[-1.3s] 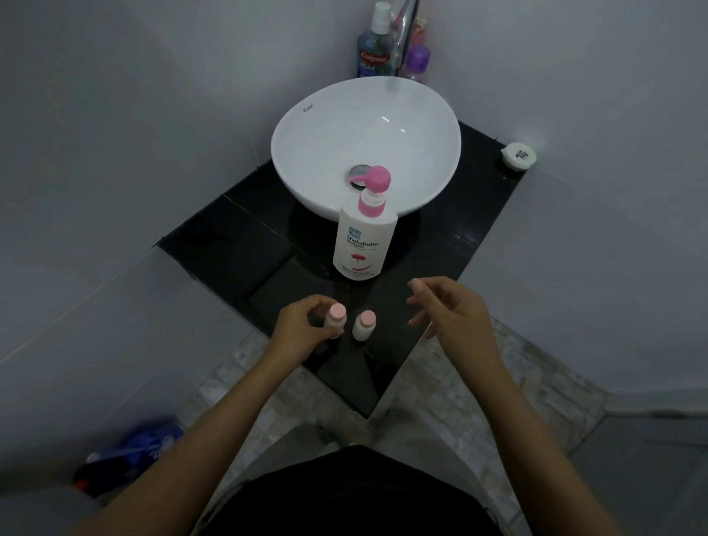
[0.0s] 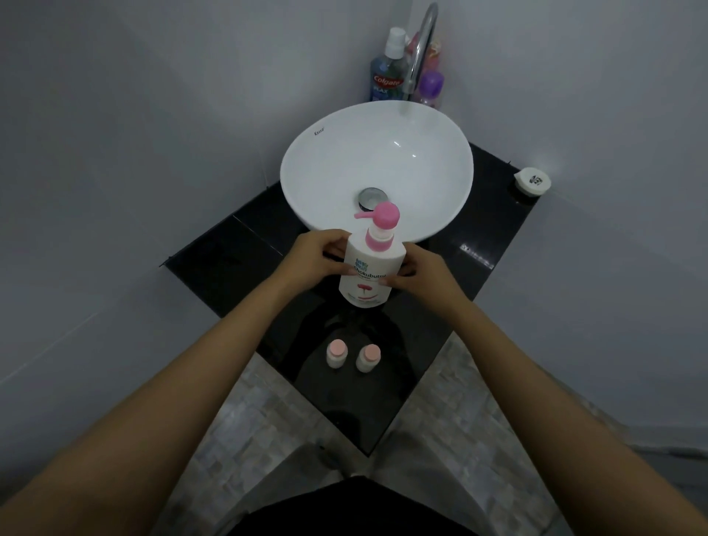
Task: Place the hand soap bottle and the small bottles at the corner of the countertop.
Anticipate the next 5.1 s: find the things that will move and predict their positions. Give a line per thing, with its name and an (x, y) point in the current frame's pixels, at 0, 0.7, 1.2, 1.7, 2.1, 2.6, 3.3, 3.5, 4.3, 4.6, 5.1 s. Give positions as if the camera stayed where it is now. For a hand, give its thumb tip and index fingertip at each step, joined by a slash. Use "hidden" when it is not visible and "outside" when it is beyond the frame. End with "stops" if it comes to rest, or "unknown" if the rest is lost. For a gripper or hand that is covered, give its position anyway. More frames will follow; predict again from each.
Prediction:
white soap bottle with pink pump: (372, 265) (296, 256) (188, 223) (177, 215) stops
small bottle with pink lid: (336, 354) (336, 354) (336, 354) (336, 354) (336, 354) (336, 354) (336, 354) (336, 354) (336, 353) (304, 332) (201, 273)
small bottle with pink lid: (368, 358) (368, 358) (368, 358) (368, 358) (368, 358) (368, 358) (368, 358) (368, 358) (367, 356) (345, 334) (237, 258)
left hand: (354, 275)/(359, 243) (285, 269)/(276, 235) (184, 236)/(165, 219) (174, 225)/(151, 211) (169, 220)/(147, 208) (170, 216)/(145, 202) (295, 302)/(291, 275) (335, 343)/(335, 311) (339, 366)/(340, 344) (310, 347)/(305, 327) (214, 282)/(199, 273)
right hand: (381, 281)/(384, 248) (313, 266)/(304, 238) (208, 223)/(189, 200) (195, 209)/(175, 190) (191, 204)/(171, 184) (186, 201)/(173, 178) (300, 255)/(301, 250) (366, 294)/(361, 290) (363, 368)/(366, 348) (340, 347)/(339, 330) (238, 270)/(236, 256)

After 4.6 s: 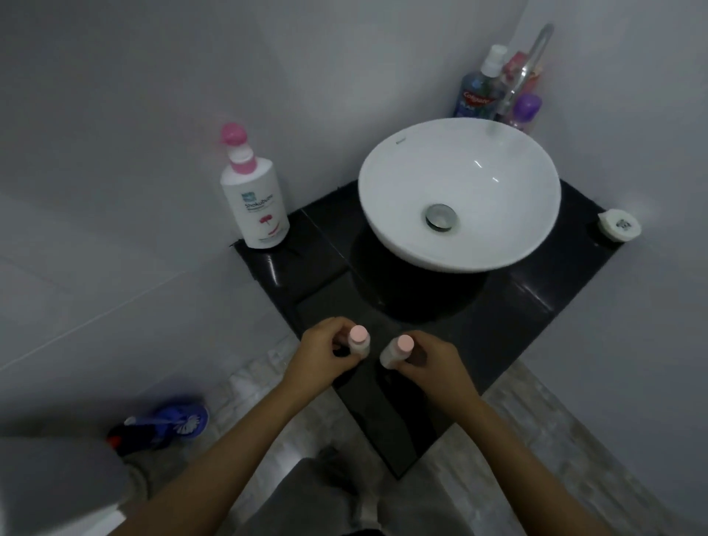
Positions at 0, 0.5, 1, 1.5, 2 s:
small bottle with pink lid: (358, 340) (271, 262) (264, 241) (269, 240) (270, 243)
small bottle with pink lid: (397, 350) (304, 254) (290, 234) stops
left hand: (362, 356)/(360, 335) (281, 273)/(269, 262) (277, 251)/(262, 247) (282, 251)/(268, 247) (284, 271)/(259, 255)
right hand: (391, 364)/(393, 346) (304, 266)/(304, 252) (290, 240)/(292, 235) (288, 240)/(290, 236) (297, 254)/(298, 239)

